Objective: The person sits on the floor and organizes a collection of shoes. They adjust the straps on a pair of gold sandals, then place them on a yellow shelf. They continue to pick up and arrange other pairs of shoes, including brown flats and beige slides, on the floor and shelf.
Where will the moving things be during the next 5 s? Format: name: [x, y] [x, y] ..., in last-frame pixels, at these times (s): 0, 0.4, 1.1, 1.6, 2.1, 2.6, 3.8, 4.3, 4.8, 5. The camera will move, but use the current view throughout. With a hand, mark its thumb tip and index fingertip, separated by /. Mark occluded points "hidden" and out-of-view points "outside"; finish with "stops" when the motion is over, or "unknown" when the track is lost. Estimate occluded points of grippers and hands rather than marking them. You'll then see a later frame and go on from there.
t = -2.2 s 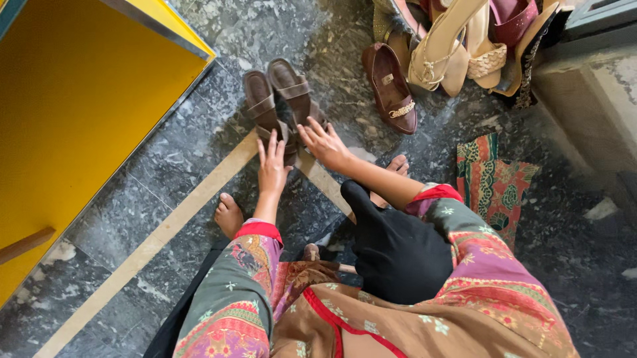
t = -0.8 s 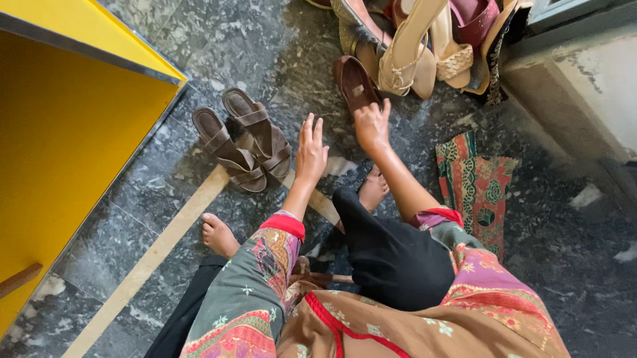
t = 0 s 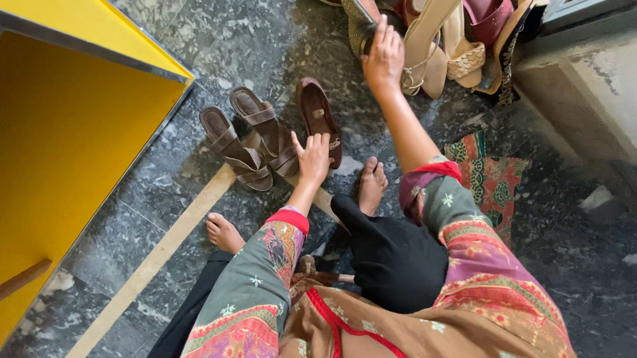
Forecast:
maroon loafer with gold chain: [320, 122] [312, 117] [305, 101] [299, 101] [307, 97] [304, 97] [280, 110] [275, 114] stops
maroon loafer with gold chain: hidden hidden outside [335, 4] [372, 80] [345, 91] [310, 100] [306, 107] stops
studded grey pointed shoe: [363, 22] [387, 31] [423, 100] stops
beige flat sandal: [426, 42] [450, 53] [477, 102] stops
left hand: [331, 160]/[326, 137] [328, 155]/[321, 135] [322, 143]/[314, 109] [326, 142]/[308, 110] [322, 145]/[311, 109] [323, 143]/[311, 112] [307, 145]/[299, 127] [299, 148]/[292, 130] [302, 144]/[288, 118] [317, 148]/[303, 116]
right hand: [371, 54]/[385, 20] [402, 56]/[406, 46] [346, 5]/outside [330, 8]/outside [370, 115]/[377, 97] [349, 128]/[349, 116] [324, 140]/[327, 112] [318, 146]/[323, 121] [332, 136]/[335, 107] [366, 126]/[371, 110]

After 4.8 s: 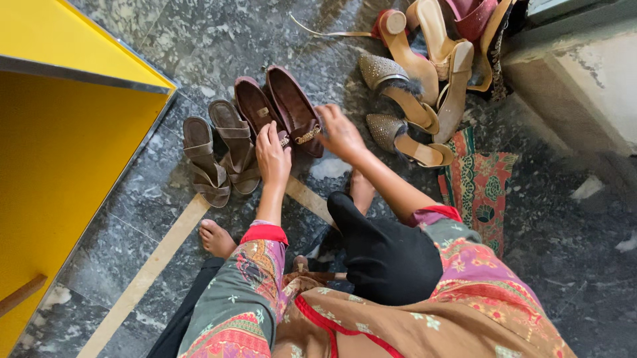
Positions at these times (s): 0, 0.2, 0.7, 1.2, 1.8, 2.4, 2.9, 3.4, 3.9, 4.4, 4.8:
brown strappy sandal: [205, 161] [205, 161] [205, 161] [205, 161] [221, 165] [208, 172] [198, 191] [197, 193] [212, 200] stops
brown strappy sandal: [235, 146] [235, 146] [235, 146] [235, 146] [261, 142] [236, 157] [220, 175] [218, 177] [234, 180] stops
maroon loafer with gold chain: [261, 118] [256, 120] [279, 112] [287, 119] [287, 119] [287, 119] [287, 119] [287, 119] [298, 112] [265, 124] [251, 135]
maroon loafer with gold chain: [295, 111] [292, 110] [311, 101] [318, 108] [318, 108] [318, 108] [318, 108] [318, 108] [328, 103] [282, 109] [261, 122]
left hand: [289, 147]/[273, 121] [304, 150]/[287, 119] [296, 155]/[281, 128] [234, 185]/[224, 173] [258, 189]/[243, 178] [250, 191]/[236, 187] [246, 201]/[232, 202] [247, 202]/[227, 205] [319, 140]/[307, 118] [299, 141]/[292, 130] [287, 151]/[277, 139]
right hand: [319, 137]/[320, 108] [352, 126]/[355, 110] [312, 150]/[300, 120] [289, 163]/[276, 148] [280, 172]/[273, 153] [266, 177]/[258, 172] [261, 189]/[245, 184] [265, 184]/[243, 179] [341, 134]/[341, 114] [314, 129]/[308, 123] [299, 135]/[297, 132]

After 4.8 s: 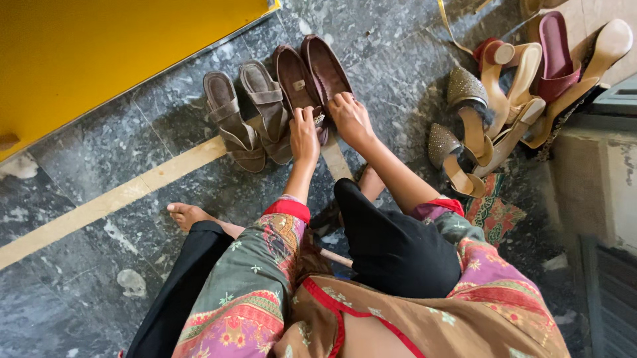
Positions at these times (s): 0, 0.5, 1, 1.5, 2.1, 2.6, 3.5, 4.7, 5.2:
maroon loafer with gold chain: [299, 92] [312, 117] stops
maroon loafer with gold chain: [328, 80] [333, 84] [344, 105] stops
studded grey pointed shoe: [454, 161] [454, 161] [455, 165] [442, 170] [418, 170] [400, 119] [410, 100] [369, 98] [373, 100]
studded grey pointed shoe: [471, 113] [471, 113] [471, 113] [471, 113] [471, 113] [471, 113] [459, 113] [405, 103] [422, 111]
left hand: [314, 126]/[312, 110] [355, 114]/[352, 100] [416, 152]/[427, 134] [422, 161]/[437, 151] [395, 164]/[403, 158] [361, 140]/[369, 129] [389, 134]/[391, 113] [362, 145]/[358, 125] [361, 135]/[366, 127]
right hand: [334, 115]/[333, 112] [358, 127]/[359, 102] [426, 157]/[442, 156] [416, 161]/[426, 155] [386, 174]/[388, 162] [387, 147]/[383, 139] [434, 94]/[449, 100] [383, 141]/[388, 123] [396, 129]/[398, 118]

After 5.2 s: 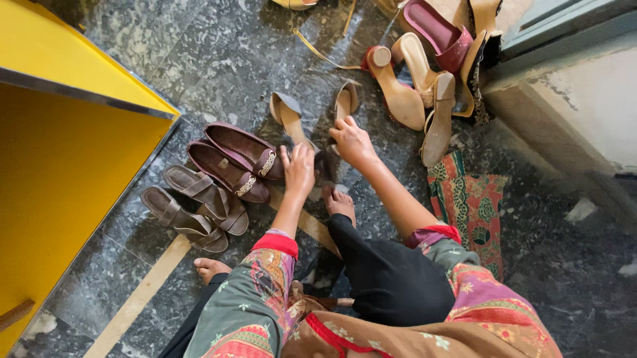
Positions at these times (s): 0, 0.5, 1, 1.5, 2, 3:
studded grey pointed shoe: [298, 131] [296, 135] [264, 124] [259, 127] [253, 128] [264, 142]
studded grey pointed shoe: [344, 123] [334, 127] [288, 100] [271, 102] [265, 103] [281, 116]
beige flat sandal: [439, 119] [439, 119] [439, 119] [439, 119] [439, 119] [450, 134]
left hand: [311, 162]/[312, 154] [309, 163]/[310, 156] [300, 155]/[293, 145] [285, 143]/[285, 141] [283, 142]/[277, 129] [374, 157]/[377, 131]
right hand: [336, 147]/[333, 136] [332, 171]/[329, 150] [311, 136]/[303, 130] [292, 130]/[289, 125] [298, 128]/[283, 110] [392, 139]/[407, 118]

